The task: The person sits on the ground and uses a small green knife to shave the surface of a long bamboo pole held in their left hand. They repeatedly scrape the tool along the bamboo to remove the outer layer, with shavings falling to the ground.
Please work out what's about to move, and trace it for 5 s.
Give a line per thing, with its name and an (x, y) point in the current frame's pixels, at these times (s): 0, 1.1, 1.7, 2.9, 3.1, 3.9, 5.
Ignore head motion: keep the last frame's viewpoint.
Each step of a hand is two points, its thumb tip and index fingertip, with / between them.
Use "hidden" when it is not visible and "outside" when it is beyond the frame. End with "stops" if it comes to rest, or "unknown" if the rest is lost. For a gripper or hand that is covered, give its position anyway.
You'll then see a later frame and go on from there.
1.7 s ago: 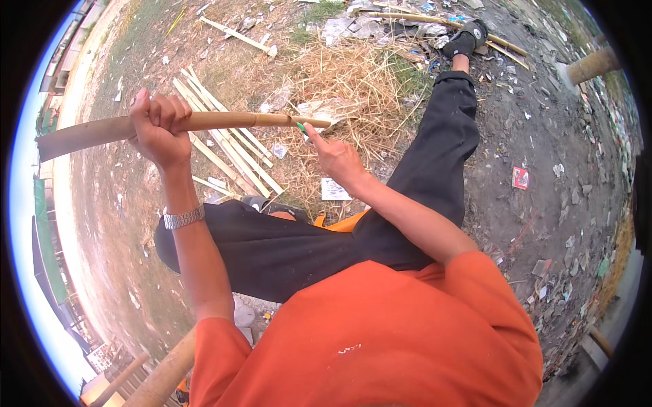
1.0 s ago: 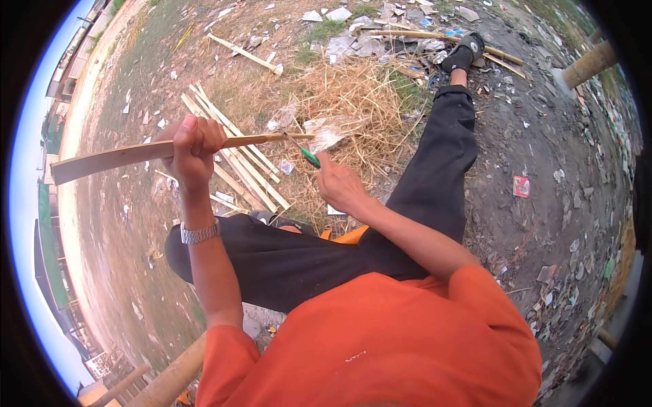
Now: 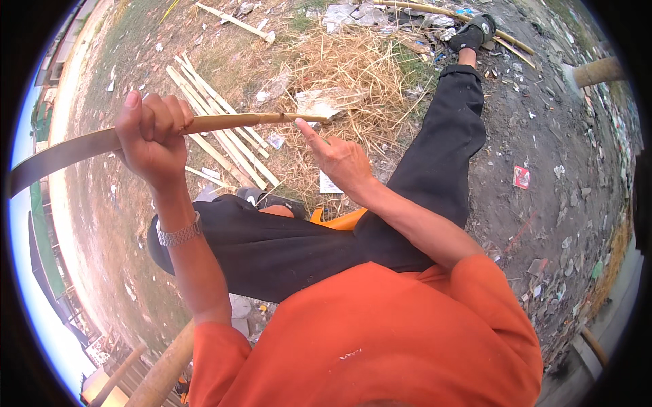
long split bamboo strip: (200, 124) (198, 124) (202, 127) (201, 130) (186, 129) (190, 129) (196, 131)
small green-handled knife: (297, 120) (320, 124) (303, 127) (299, 123) (289, 121) (319, 129) (334, 134)
right hand: (318, 148)/(302, 122) (331, 137)/(337, 138) (316, 138)/(326, 158) (308, 129)/(317, 156) (299, 129)/(310, 150) (322, 134)/(329, 157) (340, 134)/(346, 148)

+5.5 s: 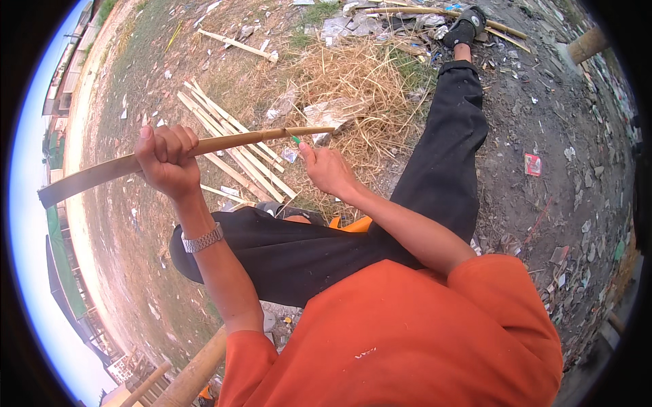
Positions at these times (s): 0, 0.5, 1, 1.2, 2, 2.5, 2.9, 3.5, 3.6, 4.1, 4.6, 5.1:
small green-handled knife: (294, 138) (295, 144) (322, 142) (302, 141) (316, 142) (326, 141) (323, 132) (336, 144) (322, 129) (344, 138) (300, 134) (305, 140)
left hand: (144, 131)/(158, 162) (144, 130)/(158, 161) (145, 128)/(158, 160) (146, 127)/(159, 160) (148, 121)/(160, 156) (151, 120)/(162, 154) (146, 125)/(159, 159) (143, 123)/(154, 156) (141, 125)/(152, 157) (143, 122)/(153, 154) (150, 143)/(161, 170) (155, 139)/(166, 168)
right hand: (301, 144)/(315, 171) (308, 150)/(317, 171) (324, 148)/(334, 172) (311, 147)/(319, 170) (320, 146)/(329, 170) (328, 148)/(336, 169) (329, 138)/(337, 157) (340, 144)/(346, 157) (328, 138)/(333, 153) (345, 142)/(354, 154) (310, 142)/(324, 167) (318, 147)/(328, 170)

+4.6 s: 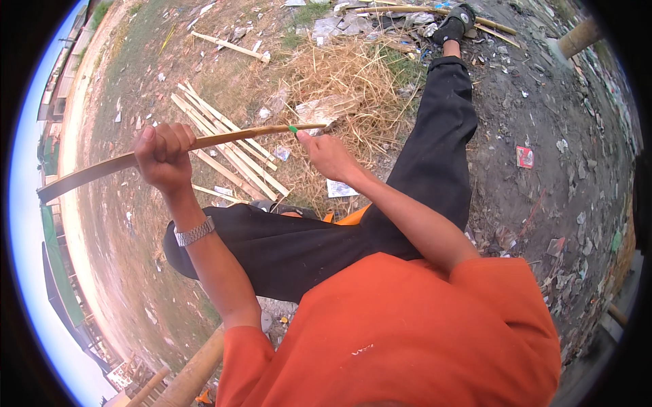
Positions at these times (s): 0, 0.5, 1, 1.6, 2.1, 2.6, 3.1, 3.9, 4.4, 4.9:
small green-handled knife: (292, 128) (297, 135) (312, 134) (319, 131) (328, 144) (327, 139) (324, 131) (299, 132) (295, 134) (303, 134)
left hand: (146, 132)/(156, 160) (151, 128)/(160, 158) (144, 119)/(155, 150) (143, 109)/(154, 139) stops
right hand: (303, 135)/(317, 161) (310, 141)/(321, 165) (314, 136)/(323, 160) (322, 135)/(327, 154) (332, 146)/(337, 162) (327, 138)/(334, 157) (328, 135)/(335, 150) (301, 136)/(314, 167) (302, 140)/(315, 168) (309, 140)/(319, 164)

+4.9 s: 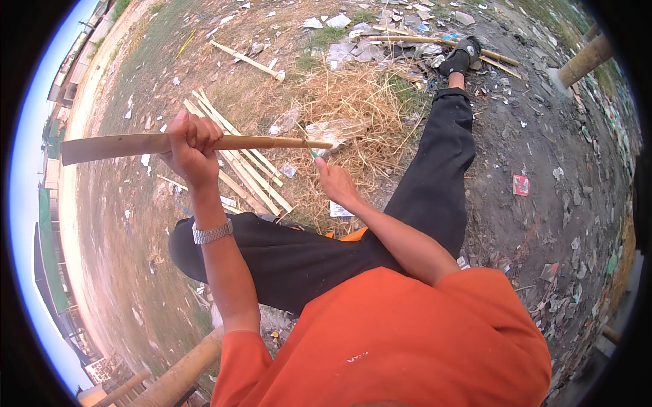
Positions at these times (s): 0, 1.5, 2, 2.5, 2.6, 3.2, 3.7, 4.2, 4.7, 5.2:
long split bamboo strip: (225, 142) (212, 140) (211, 143) (217, 134) (219, 130) (219, 133) (219, 141) (218, 134) (220, 131) (221, 137)
small green-handled knife: (314, 153) (349, 154) (339, 150) (330, 150) (325, 146) (333, 150) (339, 149) (345, 154) stops
left hand: (179, 112)/(186, 142) (188, 104)/(195, 137) (186, 102)/(194, 136) (175, 105)/(184, 137) (176, 102)/(184, 135) (176, 104)/(185, 136) (190, 93)/(198, 126) (174, 108)/(181, 140) (171, 110)/(177, 139) (169, 113)/(177, 142)
right hand: (320, 158)/(326, 183) (353, 156)/(366, 168) (343, 151)/(355, 168) (332, 149)/(350, 169) (331, 149)/(348, 170) (336, 150)/(352, 170) (341, 152)/(358, 167) (346, 152)/(362, 167) (341, 155)/(356, 170) (344, 158)/(358, 171)

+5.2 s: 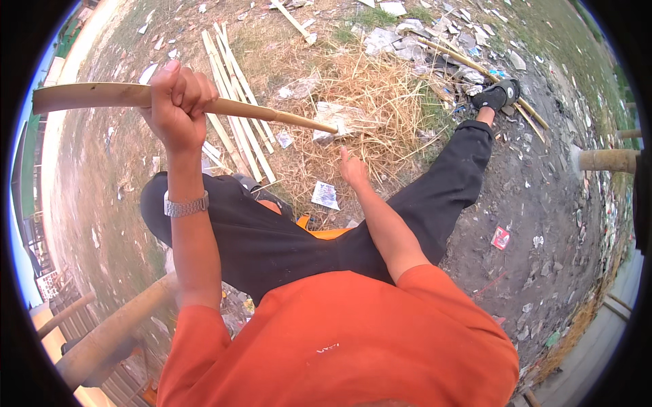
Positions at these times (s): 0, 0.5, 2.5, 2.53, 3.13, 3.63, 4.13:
long split bamboo strip: (222, 107) (216, 119) (235, 122) (235, 119) (239, 119) (235, 115) (241, 114)
small green-handled knife: (341, 143) (335, 125) (313, 134) (311, 135) (311, 137) (333, 143) (334, 142)
left hand: (169, 63)/(169, 101) (172, 81)/(170, 117) (187, 80)/(181, 116) (186, 77)/(181, 114) (186, 73)/(183, 112) (182, 72)/(180, 109) (187, 68)/(183, 107)
right hand: (344, 147)/(352, 164) (343, 129)/(343, 162) (318, 143)/(322, 174) (316, 144)/(321, 175) (318, 146)/(320, 176) (329, 146)/(330, 173) (333, 144)/(333, 169)

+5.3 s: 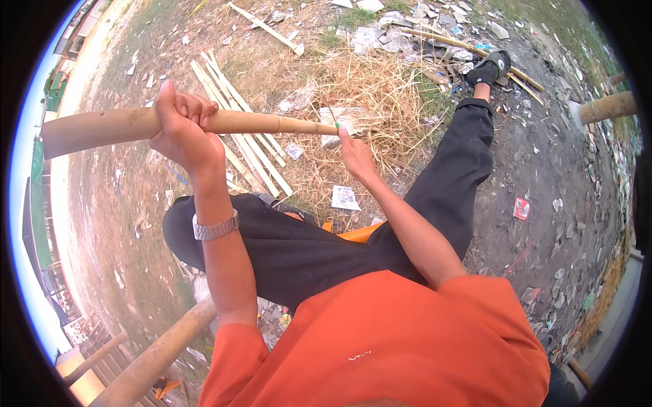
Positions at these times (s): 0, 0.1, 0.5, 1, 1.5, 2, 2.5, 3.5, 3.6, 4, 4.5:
long split bamboo strip: (220, 121) (222, 125) (231, 129) (241, 125) (251, 124) (247, 121) (238, 122) (236, 123) (240, 124) stops
small green-handled knife: (337, 124) (317, 125) (310, 137) (319, 137) (333, 143) (335, 143) (334, 141) (308, 132) (312, 133) (330, 141) (337, 138)
left hand: (168, 84)/(177, 119) (168, 86)/(179, 121) (178, 88)/(186, 128) (192, 79)/(197, 123) (199, 78)/(201, 124) (193, 76)/(195, 120) (183, 78)/(187, 121) (185, 82)/(189, 121) (188, 83)/(191, 122) (192, 87)/(194, 125) (197, 83)/(198, 121)
right hand: (343, 130)/(344, 158) (327, 129)/(331, 162) (321, 143)/(329, 174) (325, 142)/(334, 173) (335, 145)/(341, 175) (339, 147)/(344, 172) (343, 145)/(346, 168) (315, 135)/(325, 164) (319, 137)/(330, 166) (332, 145)/(340, 174) (341, 149)/(354, 158)

